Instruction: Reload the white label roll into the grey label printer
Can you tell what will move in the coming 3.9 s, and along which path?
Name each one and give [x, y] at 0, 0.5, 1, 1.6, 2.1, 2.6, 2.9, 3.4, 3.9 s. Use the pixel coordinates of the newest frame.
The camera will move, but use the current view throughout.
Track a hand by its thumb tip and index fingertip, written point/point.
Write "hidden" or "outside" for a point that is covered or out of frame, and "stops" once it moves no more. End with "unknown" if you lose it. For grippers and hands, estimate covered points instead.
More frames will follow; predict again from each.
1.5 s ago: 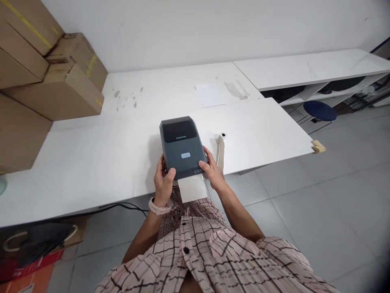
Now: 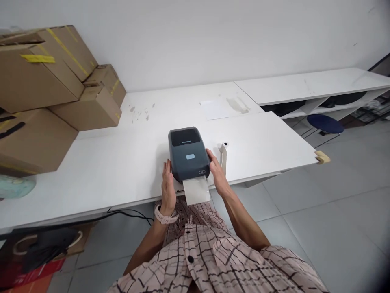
grey label printer: [188, 154] [185, 141] [184, 134] [184, 137] [184, 138] [185, 134] [185, 135] stops
wide white label roll: [197, 190] [197, 190] [184, 152] [211, 130] [208, 136] stops
narrow white label roll: [224, 151] [224, 151] [224, 151] [224, 151] [223, 152] [183, 155] [182, 159] [185, 159] [188, 159]
left hand: [168, 173]/[168, 159] [175, 156]/[170, 149] [174, 157]/[173, 151] [174, 157]/[172, 151] [174, 157]/[173, 151] [174, 157]/[173, 151] [176, 156]/[173, 151] [181, 153]/[176, 147] [189, 175]/[174, 161]
right hand: [210, 162]/[207, 148] [188, 119]/[201, 96] [184, 160]/[175, 144] [210, 136]/[208, 121] [224, 153]/[221, 145] [187, 153]/[181, 148] [187, 162]/[180, 162] [191, 178]/[184, 171] [197, 95]/[195, 83]

